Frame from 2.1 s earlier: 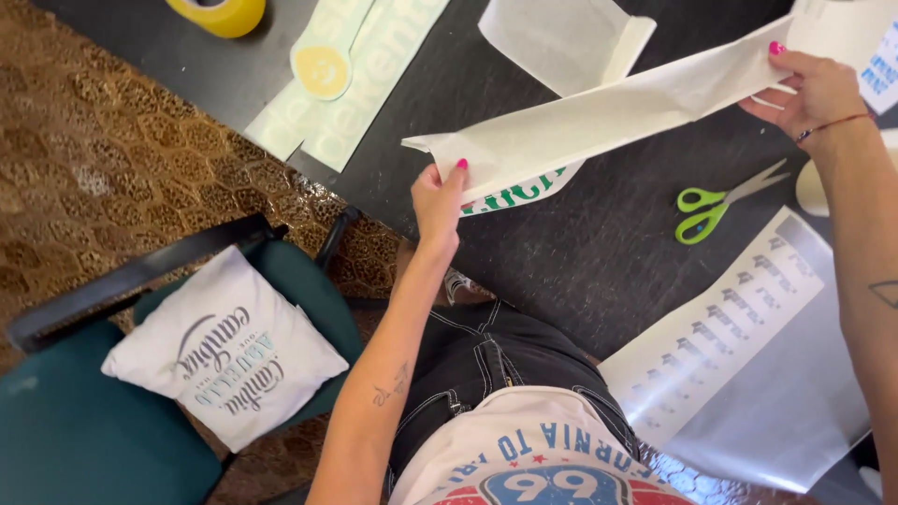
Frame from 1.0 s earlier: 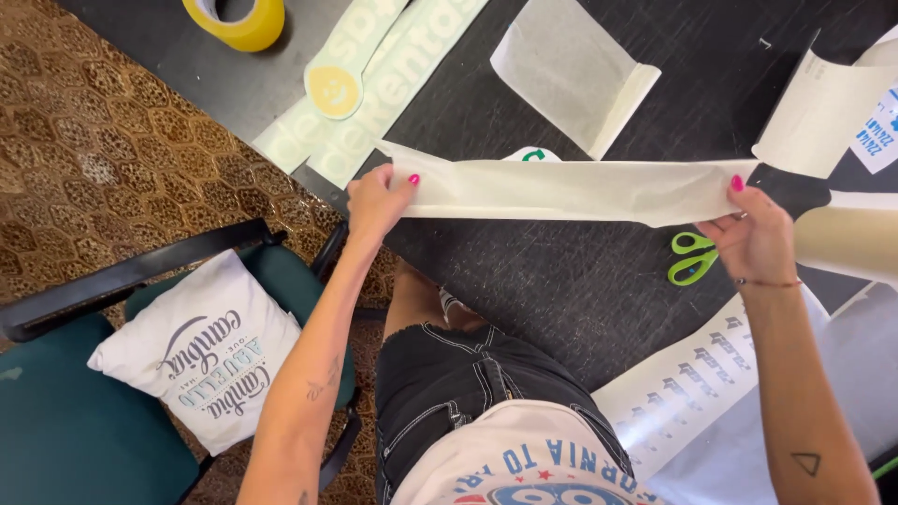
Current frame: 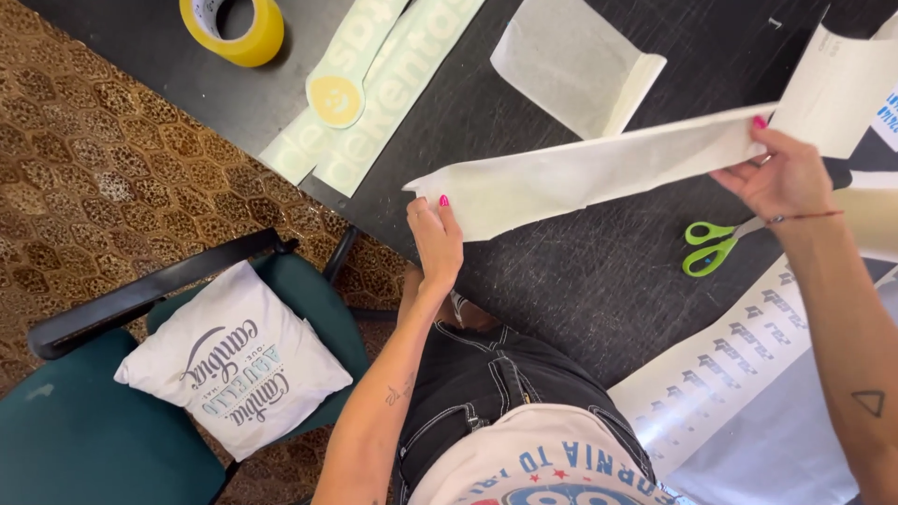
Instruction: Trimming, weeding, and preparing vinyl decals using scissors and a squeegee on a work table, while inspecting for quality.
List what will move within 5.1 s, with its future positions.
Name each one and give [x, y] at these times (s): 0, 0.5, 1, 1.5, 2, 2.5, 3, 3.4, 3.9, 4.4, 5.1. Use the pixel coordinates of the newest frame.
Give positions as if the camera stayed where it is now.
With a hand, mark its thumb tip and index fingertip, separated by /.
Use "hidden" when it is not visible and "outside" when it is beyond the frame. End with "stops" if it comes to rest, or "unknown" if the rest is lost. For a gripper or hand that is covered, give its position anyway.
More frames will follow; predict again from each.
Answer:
long translucent transfer tape strip: [589, 171] [570, 169] [558, 181] [547, 196] [537, 207] [541, 207] [540, 199] [545, 205] [516, 212] [517, 206] [552, 202]
left hand: [442, 202]/[432, 199] [433, 217]/[429, 220] [427, 211]/[397, 184] [413, 221]/[407, 211] [414, 254]/[440, 225] [442, 276]/[449, 240] [481, 246]/[505, 227] [497, 266]/[532, 242] [484, 175]/[500, 171] [505, 165]/[543, 126] [515, 247]/[563, 231]
right hand: [747, 126]/[747, 124] [705, 142]/[693, 136] [695, 159]/[692, 160] [674, 166]/[678, 177] [663, 178]/[664, 189] [670, 181]/[671, 191] [675, 170]/[674, 181] [671, 181]/[680, 178] [557, 256]/[560, 248] [619, 230]/[623, 226] [649, 224]/[681, 201]

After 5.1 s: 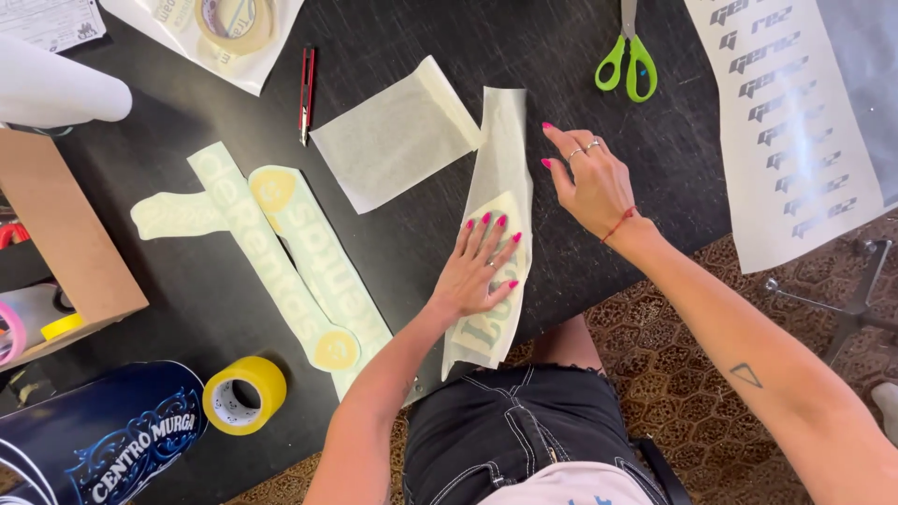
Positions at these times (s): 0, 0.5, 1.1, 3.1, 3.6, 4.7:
red squeegee: hidden hidden hidden outside [489, 170] [475, 329]
left hand: [517, 281]/[523, 235] [532, 242]/[532, 199] [510, 338]/[504, 302] [362, 173]/[310, 164] [332, 243]/[287, 224] [503, 380]/[500, 350]
right hand: [553, 164]/[544, 130] [538, 235]/[530, 215] [506, 249]/[500, 227] outside [507, 176]/[504, 169] [493, 323]/[475, 304]

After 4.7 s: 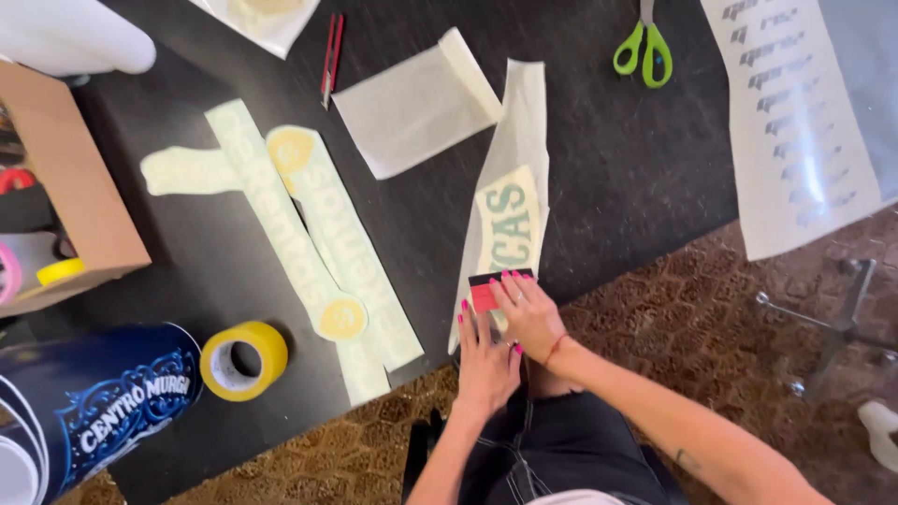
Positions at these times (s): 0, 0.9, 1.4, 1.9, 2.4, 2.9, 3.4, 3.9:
red squeegee: [498, 290] [500, 271] [447, 406] [480, 396] [497, 218] [490, 470] [609, 115] outside
left hand: [521, 347]/[519, 318] [510, 359]/[516, 324] outside/[434, 497] outside outside [411, 473]/[423, 497] [512, 332]/[519, 323] [489, 298]/[496, 304]
right hand: [510, 295]/[493, 273] [520, 266]/[504, 256] [484, 408]/[464, 395] [502, 392]/[481, 377] [525, 261]/[500, 246] [521, 470]/[505, 467] [620, 127]/[619, 109] [422, 72]/[430, 92]

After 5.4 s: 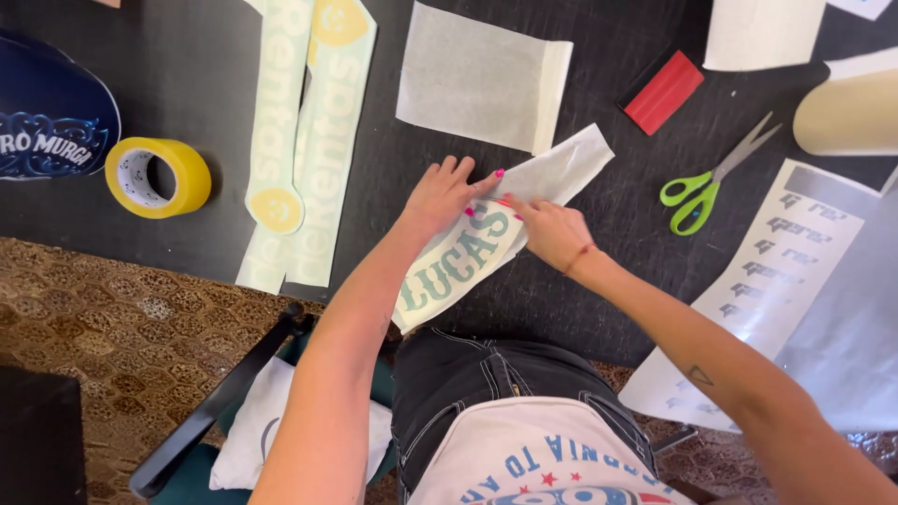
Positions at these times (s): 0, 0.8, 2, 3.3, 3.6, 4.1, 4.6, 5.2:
long translucent transfer tape strip: [484, 231] [479, 239] [455, 255] [455, 255] [455, 255] [455, 255] [448, 250] [458, 282]
green LUCAS vinyl decal: [456, 261] [456, 261] [456, 261] [456, 261] [456, 261] [456, 261] [451, 254] [466, 288]
red craft knife: [511, 205] [609, 147] [553, 75] outside stops
green-handled scissors: [713, 180] [713, 180] [713, 180] [713, 180] [713, 180] [692, 197] [578, 250] [530, 238]
left hand: [469, 196]/[498, 180] [486, 271]/[492, 235] [447, 103]/[435, 77] [500, 232]/[495, 239] [466, 280]/[466, 281] [350, 319]/[330, 315] [407, 313]/[408, 324] [458, 389]/[413, 377]
right hand: [530, 223]/[511, 205] [599, 157]/[607, 157] [513, 86]/[531, 98] [639, 183]/[627, 166] [694, 214]/[705, 204] [664, 224]/[709, 216] [560, 282]/[568, 281] [491, 281]/[511, 265]

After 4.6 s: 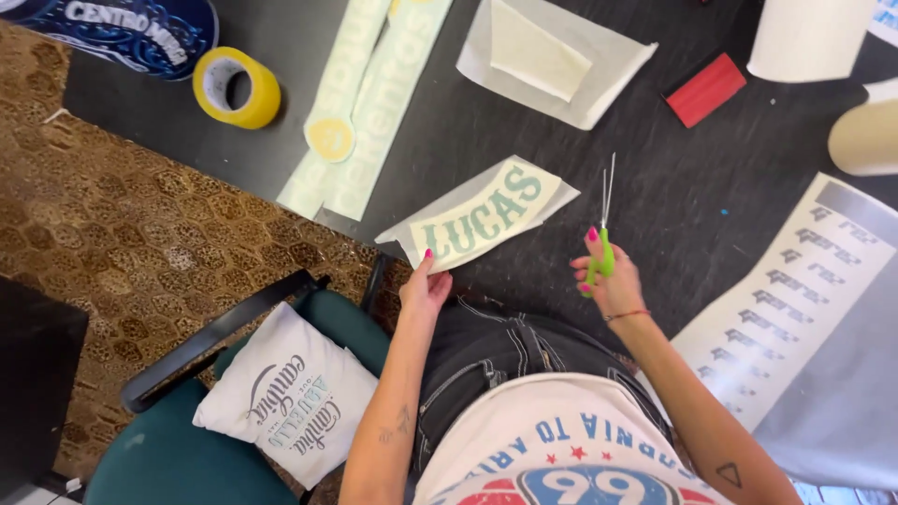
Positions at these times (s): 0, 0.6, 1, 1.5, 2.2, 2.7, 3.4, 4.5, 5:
long translucent transfer tape strip: [480, 213] [490, 215] [562, 161] outside outside outside outside [650, 32] [636, 36]
green LUCAS vinyl decal: [483, 215] [498, 216] [564, 168] outside outside outside outside [661, 32] [647, 36]
green-handled scissors: [603, 236] [568, 208] [687, 114] [577, 285] [598, 283] [601, 268] [625, 228] [651, 208] [638, 204]
left hand: [432, 255]/[429, 274] [481, 271]/[439, 265] [536, 259]/[482, 179] [583, 68]/[561, 20] [632, 169]/[609, 107] [618, 145]/[601, 81] [628, 124]/[625, 91] [608, 162]/[615, 129] [589, 162]/[595, 131]
right hand: [585, 239]/[591, 247] [524, 206]/[542, 208] [595, 167]/[663, 111] [569, 307]/[566, 271] [549, 308]/[573, 261] [557, 296]/[571, 260] [575, 249]/[593, 214] [596, 239]/[616, 194] [588, 233]/[608, 196]

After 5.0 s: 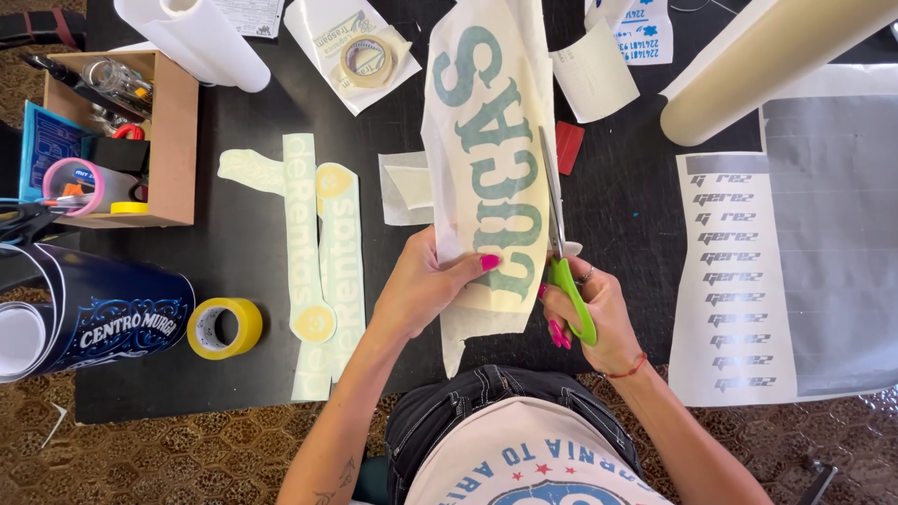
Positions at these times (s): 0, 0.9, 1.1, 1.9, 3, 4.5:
long translucent transfer tape strip: [491, 166] [504, 206] [507, 225] [502, 257] [477, 167] [444, 161]
green LUCAS vinyl decal: [497, 166] [510, 206] [515, 226] [512, 257] [489, 174] [455, 174]
green-handled scissors: [558, 258] [567, 247] [571, 233] [578, 231] [584, 239] [612, 245]
left hand: [505, 261]/[499, 239] [514, 295]/[507, 273] [510, 308]/[505, 286] [476, 325]/[481, 272] [484, 204]/[483, 211] [441, 208]/[439, 213]
right hand: [539, 295]/[536, 264] [552, 280]/[548, 250] [553, 271]/[548, 235] [556, 265]/[554, 245] [566, 270]/[550, 237] [602, 286]/[589, 253]

